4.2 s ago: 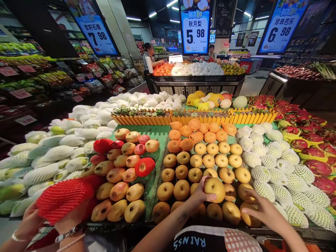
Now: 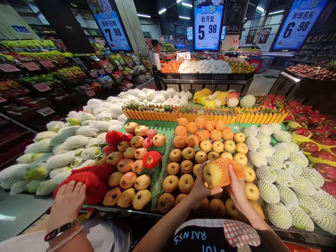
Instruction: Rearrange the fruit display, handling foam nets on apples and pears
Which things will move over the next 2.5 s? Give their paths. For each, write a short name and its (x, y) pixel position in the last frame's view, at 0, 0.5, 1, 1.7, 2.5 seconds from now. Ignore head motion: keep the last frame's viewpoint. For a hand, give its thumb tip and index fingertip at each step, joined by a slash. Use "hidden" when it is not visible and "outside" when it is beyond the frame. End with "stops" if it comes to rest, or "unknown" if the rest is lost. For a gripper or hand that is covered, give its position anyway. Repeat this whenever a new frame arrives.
yellow-brown pear: (212, 174) (205, 180) (216, 189) hidden hidden
left hand: (224, 190)/(210, 161) (208, 185)/(207, 173) (222, 206)/(216, 178) (190, 180)/(192, 176) (196, 174)/(199, 172)

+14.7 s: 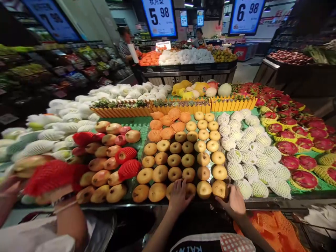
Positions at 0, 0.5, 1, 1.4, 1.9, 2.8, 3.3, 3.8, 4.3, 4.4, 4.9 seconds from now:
left hand: (190, 194)/(185, 181) (193, 200)/(189, 186) (169, 204)/(175, 185) (165, 203)/(171, 186) (158, 199)/(158, 183) (140, 201)/(146, 188) (141, 201)/(144, 186) (139, 196)/(141, 183) (137, 195)/(140, 189) (139, 187)/(139, 188) (169, 130)/(172, 130)
right hand: (217, 195)/(225, 189) (220, 195)/(225, 186) (204, 197)/(206, 182) (205, 193)/(208, 180) (185, 180)/(189, 167) (188, 182)/(192, 169) (188, 181)/(191, 168) (187, 179)/(191, 167) (188, 180)/(190, 167) (189, 181)/(190, 167) (187, 170)/(189, 165)

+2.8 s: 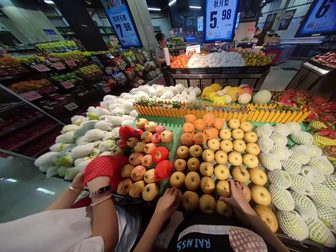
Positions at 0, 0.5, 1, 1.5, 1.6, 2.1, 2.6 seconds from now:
left hand: (173, 207)/(178, 194) (174, 207)/(176, 191) (173, 202)/(175, 187) (172, 200)/(174, 193) (175, 192)/(174, 193) (206, 137)/(208, 137) (218, 133)/(217, 126)
right hand: (223, 198)/(226, 183) (222, 196)/(225, 182) (221, 195)/(225, 182) (223, 196)/(225, 181) (224, 198)/(225, 181) (226, 186)/(226, 179) (232, 193)/(229, 188)

